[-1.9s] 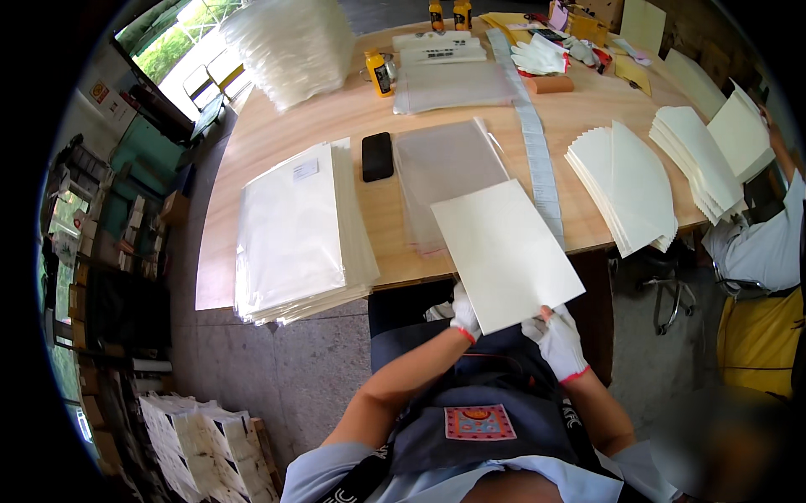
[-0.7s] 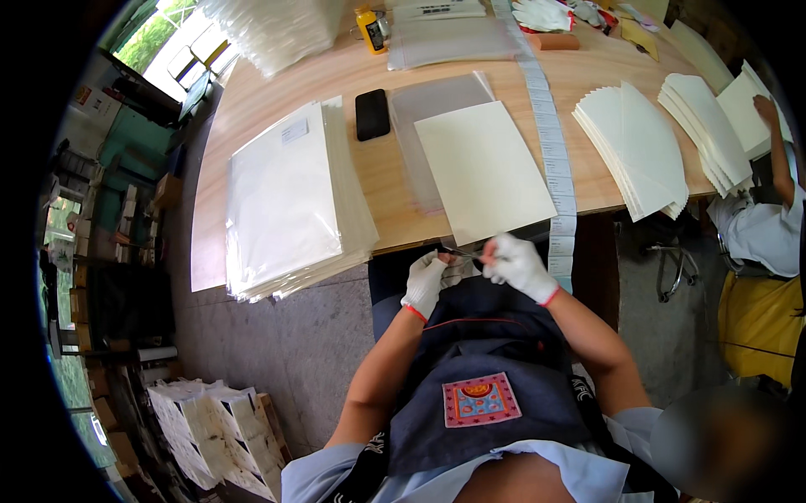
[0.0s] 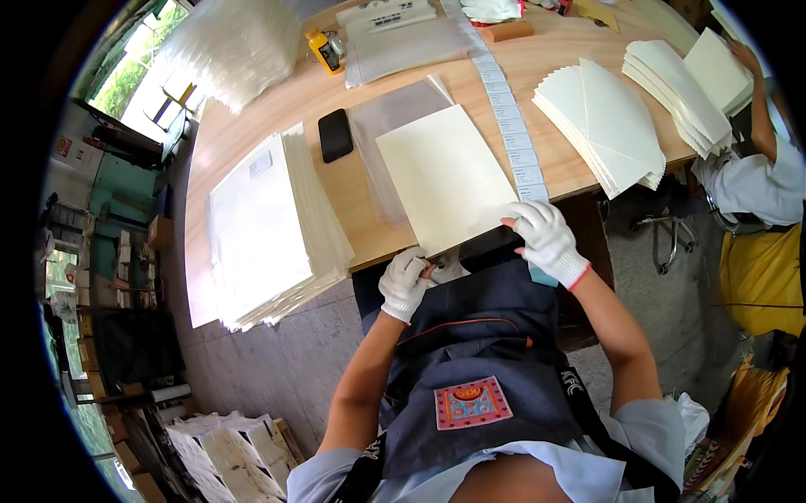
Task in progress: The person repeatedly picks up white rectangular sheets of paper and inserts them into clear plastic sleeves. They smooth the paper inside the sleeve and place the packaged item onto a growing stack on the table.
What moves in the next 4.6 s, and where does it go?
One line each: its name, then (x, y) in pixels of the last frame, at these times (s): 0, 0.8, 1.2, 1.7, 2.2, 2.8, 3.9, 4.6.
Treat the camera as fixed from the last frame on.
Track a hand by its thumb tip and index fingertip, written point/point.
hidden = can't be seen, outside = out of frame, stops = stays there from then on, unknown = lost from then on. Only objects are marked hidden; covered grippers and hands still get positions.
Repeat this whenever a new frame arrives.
white paper sheet: (445, 177) (432, 186) (435, 188) (435, 188) (435, 218) (433, 230) (257, 220) (257, 220)
clear plastic sleeve: (441, 174) (430, 186) (432, 189) (432, 189) (432, 219) (431, 230) (255, 221) (255, 221)
long blue strip of labels: (504, 103) (504, 103) (522, 129) (513, 116) (505, 97) stops
small printed label: hidden hidden hidden (535, 258) (456, 209) (438, 173) (261, 156) (261, 156)
left hand: (429, 268)/(424, 265) (398, 269)/(391, 268) (493, 259)/(497, 254) (519, 254)/(522, 256) (401, 296)/(403, 293) (401, 302)/(400, 305) (275, 332)/(270, 324) (401, 267)/(400, 252)
right hand: (521, 244)/(519, 225) (486, 238)/(491, 211) (556, 258)/(563, 237) (560, 269)/(570, 264) (468, 199)/(467, 201) (477, 193)/(494, 194) (540, 146)/(542, 140) (617, 165)/(619, 164)

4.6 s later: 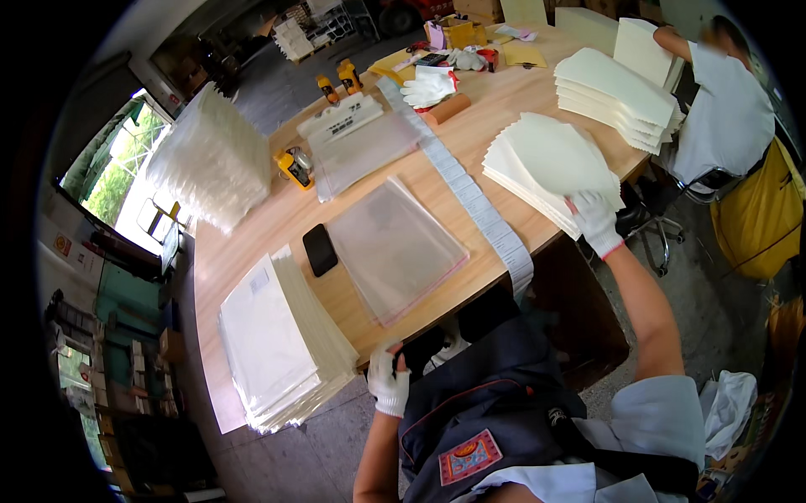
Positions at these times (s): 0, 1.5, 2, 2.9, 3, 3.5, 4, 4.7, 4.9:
white paper sheet: (567, 157) (475, 295) (460, 291) (410, 270) (410, 269) (417, 275) (412, 279) (408, 287) (409, 287)
clear plastic sleeve: (395, 249) (386, 244) (387, 246) (407, 267) (407, 267) (414, 274) (408, 278) (406, 288) (406, 288)
long blue strip of labels: (458, 182) (458, 182) (458, 182) (458, 182) (458, 182) (458, 182) (458, 182) (458, 182) (471, 193)
thin adhesive backing strip: hidden hidden hidden (424, 351) (424, 353) (546, 277) hidden hidden hidden
left hand: (401, 358)/(397, 345) (384, 304)/(385, 290) (418, 291)/(425, 282) (416, 353)/(424, 353) (418, 354)/(425, 353) (413, 364)/(421, 365) (422, 359)/(414, 360) (409, 371)/(404, 364) (451, 350)/(456, 343)
right hand: (572, 204)/(574, 202) (545, 317)/(539, 320) (531, 308)/(522, 306) (428, 352)/(429, 346) (430, 354)/(431, 346) (567, 276)/(562, 280) (493, 310)/(493, 298) (535, 269)/(541, 262) (534, 289)/(535, 277)

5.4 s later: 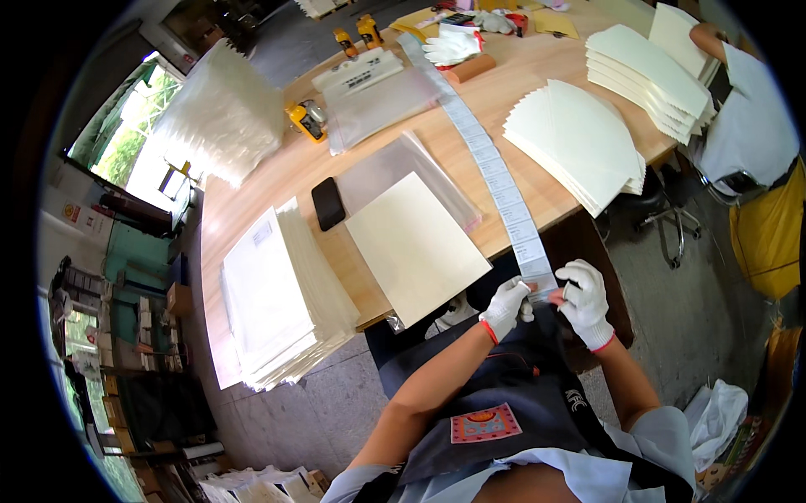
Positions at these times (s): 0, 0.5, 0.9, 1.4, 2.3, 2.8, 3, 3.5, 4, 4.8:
white paper sheet: (417, 246) (415, 256) (437, 294) (408, 295) (267, 294) stops
clear plastic sleeve: (414, 248) (412, 257) (435, 295) (406, 296) (266, 296) stops
white paper sheet: (587, 138) (587, 138) (587, 138) (587, 138) (587, 138) (589, 130) (594, 128) (589, 155) (571, 162) (483, 257)
clear plastic sleeve: (388, 170) (388, 170) (388, 170) (388, 170) (388, 170) (388, 170) (388, 170) (388, 170) (398, 207) (385, 208)
long blue strip of labels: (486, 157) (464, 144) stops
small printed label: (542, 284) (469, 291) (439, 232) (407, 240) (262, 238) stops
left hand: (527, 285)/(531, 286) (401, 331)/(396, 322) (421, 363)/(422, 358) (380, 361)/(378, 345) (296, 396)/(287, 387) (361, 374)/(357, 364) (374, 364)/(373, 353) (407, 281)/(400, 263) (412, 265)/(410, 251) (404, 268)/(399, 245)
right hand: (554, 299)/(562, 291) (482, 286)/(481, 281) (439, 218)/(444, 211) (465, 314)/(470, 319) (567, 174)/(569, 173) (568, 160)/(570, 152) (575, 157)/(578, 152) (622, 219)/(614, 232) (621, 207)/(620, 203) (543, 293)/(533, 287)

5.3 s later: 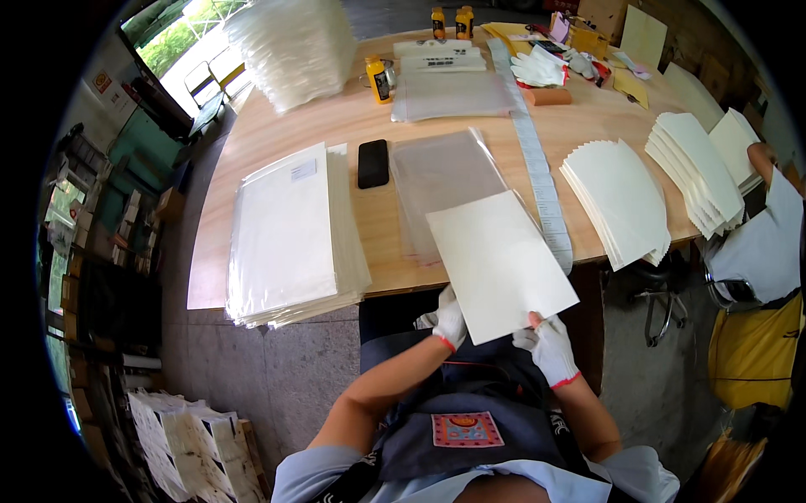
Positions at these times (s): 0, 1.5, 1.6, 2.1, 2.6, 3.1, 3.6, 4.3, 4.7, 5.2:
white paper sheet: (500, 264) (467, 230) (467, 230) (457, 231) (452, 236) (452, 236) (452, 236) (450, 280) (435, 271) (289, 225)
clear plastic sleeve: (451, 189) (463, 222) (463, 222) (454, 230) (450, 237) (450, 237) (450, 237) (447, 282) (432, 271) (287, 226)
long blue strip of labels: (531, 148) (531, 148) (531, 148) (531, 148) (531, 148) (533, 172) (530, 162) stops
small printed label: hidden hidden hidden hidden hidden (543, 318) (525, 309) (464, 228) (439, 222) (302, 169)
left hand: (474, 287)/(474, 277) (417, 314)/(419, 314) (416, 315)/(413, 310) (425, 298)/(417, 302) (442, 321)/(446, 317) (531, 310)/(535, 312) (451, 297)/(453, 291) (409, 346)/(410, 345) (381, 326)/(386, 317) (245, 312)/(237, 289)
right hand: (535, 312)/(532, 307) (590, 335)/(593, 334) (573, 344)/(581, 340) (513, 276)/(526, 275) (561, 288)/(567, 278) (553, 326)/(560, 318) (539, 301)/(545, 297) (479, 218)/(491, 212) (480, 313)/(477, 317) (346, 242)/(362, 255)

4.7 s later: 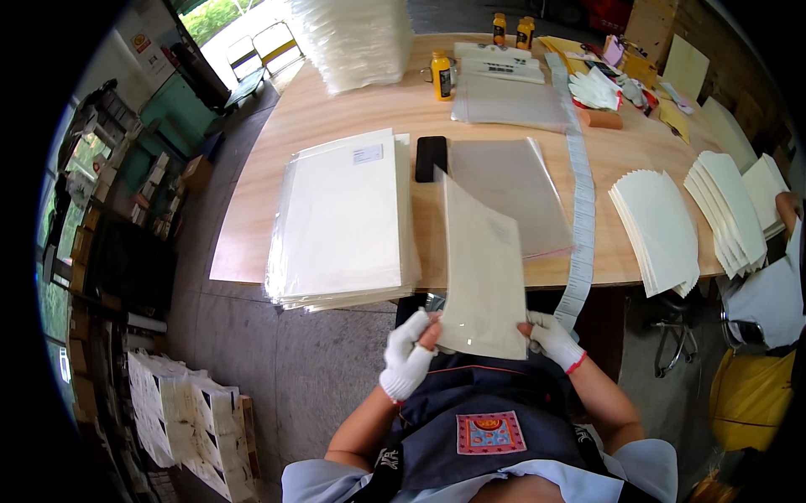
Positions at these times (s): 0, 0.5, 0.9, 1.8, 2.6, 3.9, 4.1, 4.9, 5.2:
white paper sheet: (484, 274) (343, 207) (349, 194) stops
clear plastic sleeve: (481, 274) (340, 208) (346, 195) stops
white paper sheet: (664, 229) (664, 229) (664, 229) (672, 241) (552, 289) (509, 232) (509, 233) (509, 244) (506, 243)
clear plastic sleeve: (506, 189) (506, 189) (506, 189) (506, 189) (515, 190) (508, 227) (508, 229) (506, 237) (504, 237)
small printed label: (497, 226) (365, 152) (376, 141) stops
left hand: (432, 323)/(436, 315) (280, 291)/(274, 266) (321, 331)/(316, 319) (444, 315)/(449, 304) (470, 244)/(478, 237) (478, 308)/(482, 308) (469, 312)/(475, 313) (451, 320)/(450, 321) (466, 320)/(464, 314)
right hand: (520, 321)/(515, 324) (405, 233)/(417, 248) (657, 270)/(652, 268) (692, 287)/(690, 287) (609, 326)/(600, 321) (529, 307)/(520, 304) (492, 315)/(495, 312) (621, 367)/(624, 367) (561, 323)/(568, 305)

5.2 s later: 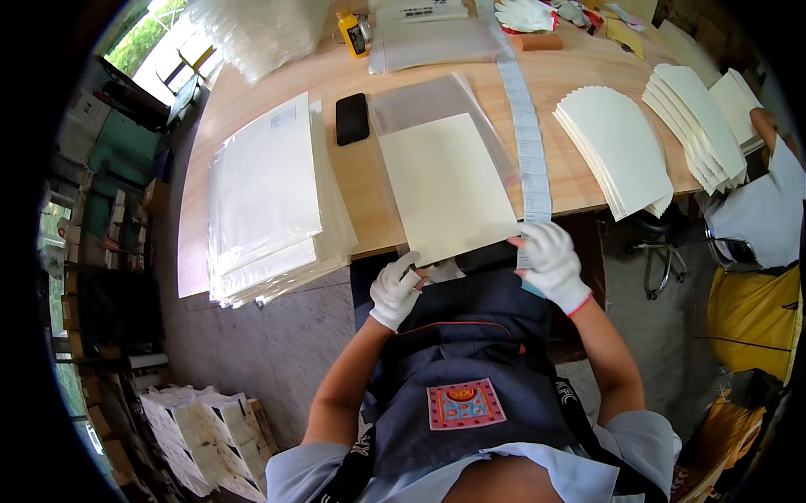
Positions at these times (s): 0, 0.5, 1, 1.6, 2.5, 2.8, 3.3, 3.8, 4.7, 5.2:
white paper sheet: (447, 187) (432, 191) (432, 193) (432, 193) (437, 238) (430, 235) (253, 193) (260, 189) stops
clear plastic sleeve: (443, 182) (429, 193) (429, 194) (429, 194) (434, 239) (428, 237) (251, 196) (258, 191) stops
white paper sheet: (623, 147) (623, 147) (623, 147) (623, 147) (623, 147) (623, 147) (623, 147) (623, 147) (624, 137) (513, 228)
clear plastic sleeve: hidden (427, 121) (427, 121) (427, 121) (427, 121) (427, 121) (427, 121) (427, 121) (427, 121) (441, 134)
long blue strip of labels: (524, 116) (524, 116) (524, 116) (536, 129) (517, 101) stops
small printed label: hidden hidden hidden (545, 263) (447, 176) (441, 179) (278, 113) (278, 130) stops
left hand: (421, 277)/(416, 271) (402, 259)/(395, 263) (408, 279)/(411, 270) (530, 262)/(533, 263) (405, 310)/(403, 313) (399, 300)/(401, 285) (216, 280)/(213, 263) (258, 317)/(252, 308) (425, 209)/(424, 195) (406, 192)/(410, 183)
right hand: (523, 263)/(526, 242) (507, 221)/(513, 216) (543, 234)/(558, 216) (554, 288)/(562, 280) (454, 167)/(459, 161) (494, 243)/(510, 247) (330, 202)/(344, 205) (570, 196)/(563, 198) (649, 178)/(650, 176) (573, 270)/(565, 262)

